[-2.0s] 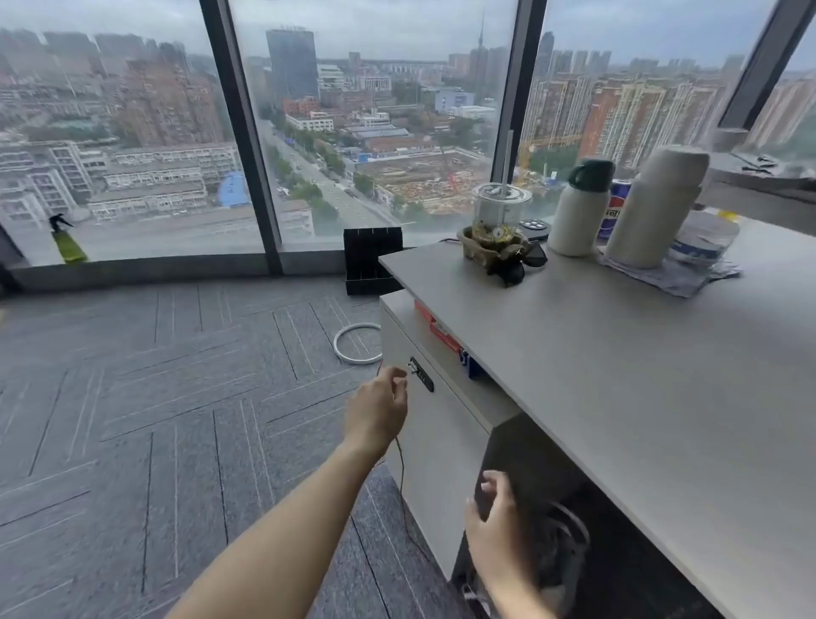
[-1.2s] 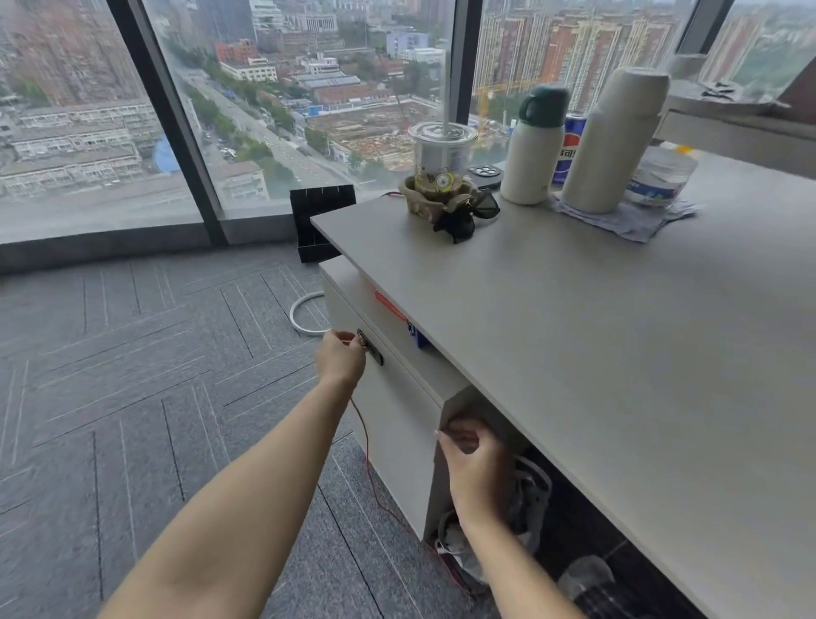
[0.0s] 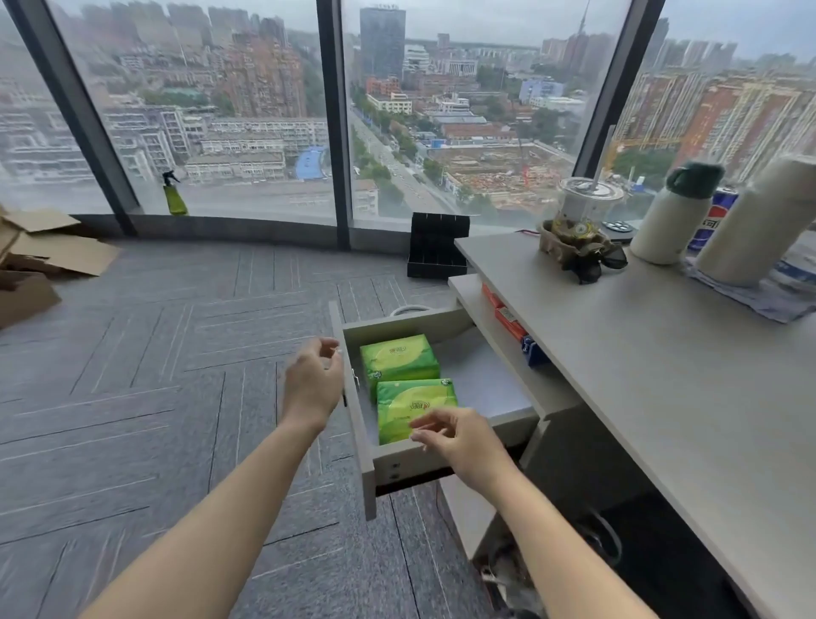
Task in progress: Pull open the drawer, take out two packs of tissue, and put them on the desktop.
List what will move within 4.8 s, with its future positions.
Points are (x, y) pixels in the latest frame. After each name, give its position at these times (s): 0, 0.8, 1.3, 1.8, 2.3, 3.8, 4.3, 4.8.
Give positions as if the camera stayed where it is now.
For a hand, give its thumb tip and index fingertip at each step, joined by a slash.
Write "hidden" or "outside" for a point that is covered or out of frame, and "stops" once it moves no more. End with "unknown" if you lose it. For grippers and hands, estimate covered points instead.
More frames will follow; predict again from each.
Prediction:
green tissue pack: (416, 407) (418, 403) (458, 312) (774, 362) outside hidden hidden outside
green tissue pack: (399, 360) (399, 360) (399, 360) (399, 360) (399, 360) (399, 359) (410, 314) (489, 252)
left hand: (338, 349)/(339, 344) (410, 405)/(364, 388) (453, 329)/(406, 280) (753, 383)/(690, 290) outside/(799, 399) (408, 371)/(361, 347) (416, 325)/(375, 300) (501, 270)/(443, 214)
right hand: (412, 435)/(409, 430) (427, 401)/(447, 388) (474, 321)/(504, 282) (811, 390)/outside outside (420, 373)/(426, 341) (437, 324)/(437, 292) (531, 275)/(549, 222)

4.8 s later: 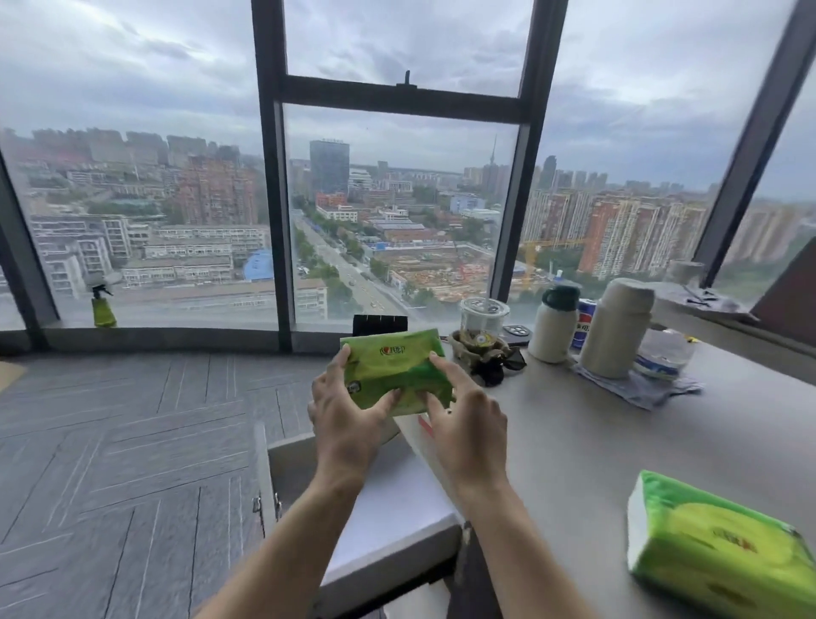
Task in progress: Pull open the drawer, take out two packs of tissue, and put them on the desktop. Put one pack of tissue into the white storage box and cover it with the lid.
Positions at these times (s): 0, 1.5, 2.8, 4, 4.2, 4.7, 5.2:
grey cabinet drawer: (268, 510) (268, 510) (313, 508) (411, 475) stops
green tissue pack: (395, 371) (677, 607) (673, 602) (673, 602) (673, 602) (673, 602) (702, 611)
left hand: (400, 391)/(350, 345) (599, 533)/(585, 493) (311, 608)/(320, 546) (423, 540)/(431, 502) (412, 504)/(419, 480) (564, 513)/(575, 484) outside/(637, 521)
right hand: (424, 395)/(434, 350) (701, 593)/(707, 552) outside/(336, 607) (462, 597)/(454, 543) (454, 540)/(448, 499) (683, 578)/(670, 522) outside/(766, 606)

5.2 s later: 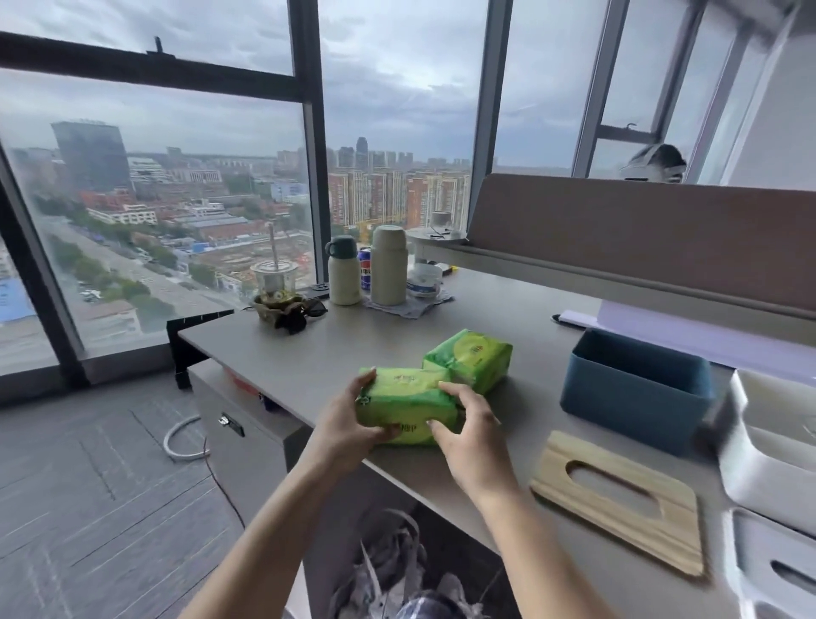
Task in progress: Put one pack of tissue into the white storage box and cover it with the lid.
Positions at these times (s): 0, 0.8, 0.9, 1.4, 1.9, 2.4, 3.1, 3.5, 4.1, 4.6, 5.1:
green tissue pack: (408, 405) (587, 318) (637, 321) outside outside outside outside stops
white slotted box lid: (775, 572) (775, 572) (775, 572) (775, 572) (775, 572) (775, 572) outside outside outside outside outside
left hand: (405, 437)/(378, 374) (590, 336)/(567, 277) (628, 335)/(604, 277) outside outside outside outside outside outside outside outside
right hand: (427, 423)/(438, 387) (624, 338)/(643, 301) (665, 340)/(686, 304) outside outside outside outside outside outside outside outside

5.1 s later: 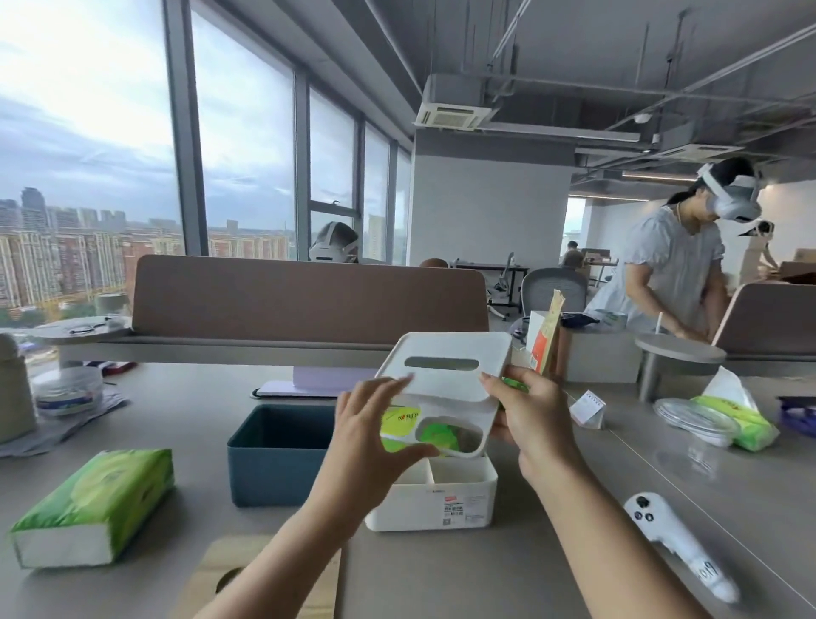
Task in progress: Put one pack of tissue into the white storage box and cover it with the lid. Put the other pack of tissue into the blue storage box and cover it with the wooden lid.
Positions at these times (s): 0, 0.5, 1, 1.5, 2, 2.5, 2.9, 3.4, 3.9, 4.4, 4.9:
white slotted box lid: (440, 389) (427, 414) (429, 437) (431, 440) (428, 444) (427, 447) (428, 444) (428, 446) (423, 441) (432, 443) (432, 443)
left hand: (441, 450)/(411, 369) (375, 437)/(372, 396) (381, 447)/(373, 413) (385, 441)/(384, 422) (396, 440)/(387, 417) (390, 447)/(386, 419) (413, 445)/(400, 393) (409, 445)/(402, 403) (391, 430)/(388, 412) (141, 457)/(132, 422) (119, 502)/(27, 471)
right hand: (478, 376)/(482, 369) (474, 393)/(479, 374) (469, 412)/(463, 405) (455, 437)/(459, 413) (462, 443)/(460, 421) (466, 443)/(457, 419) (441, 436)/(451, 412) (432, 444)/(442, 404) (425, 436)/(423, 422) (205, 440)/(208, 411) (109, 463)/(133, 450)

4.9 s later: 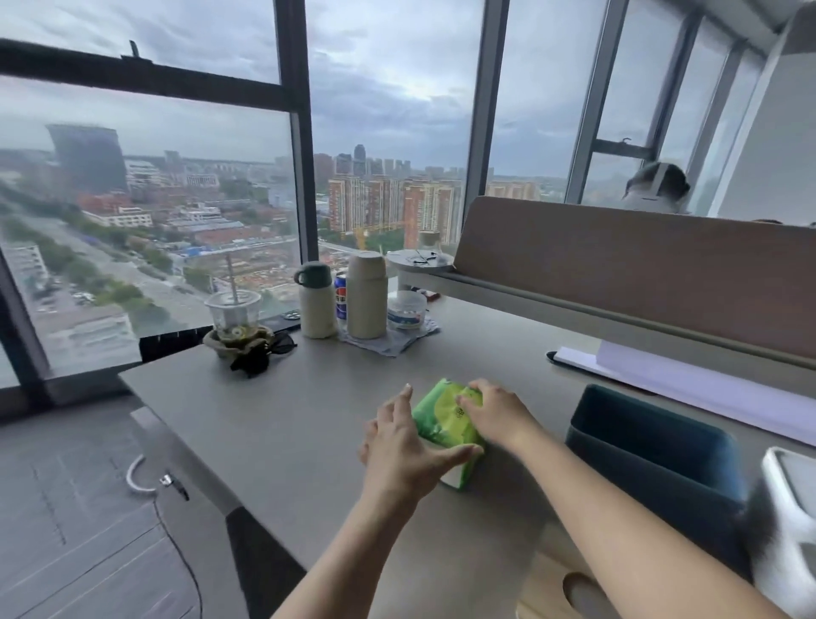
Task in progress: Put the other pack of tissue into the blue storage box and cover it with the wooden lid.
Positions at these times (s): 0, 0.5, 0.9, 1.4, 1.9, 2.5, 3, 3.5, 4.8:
green tissue pack: (446, 428) (427, 419) (530, 359) (656, 412) (632, 434) (634, 441) (629, 428) stops
wooden slotted lid: (574, 593) (574, 593) (574, 593) (574, 593) (574, 593) (574, 593) (574, 593) (596, 593) (632, 422)
left hand: (479, 445)/(409, 382) (437, 450)/(373, 393) (501, 386)/(474, 340) (661, 406)/(621, 359) (609, 395)/(620, 386) (629, 403)/(624, 416) (609, 571)/(617, 497) outside/(586, 530) (603, 440)/(623, 372)
right hand: (456, 394)/(467, 386) (447, 401)/(464, 382) (553, 363)/(583, 333) (702, 448)/(741, 395) (715, 433)/(697, 432) (718, 428)/(696, 441) (654, 584)/(637, 520) outside/(633, 566) (688, 475)/(667, 388)

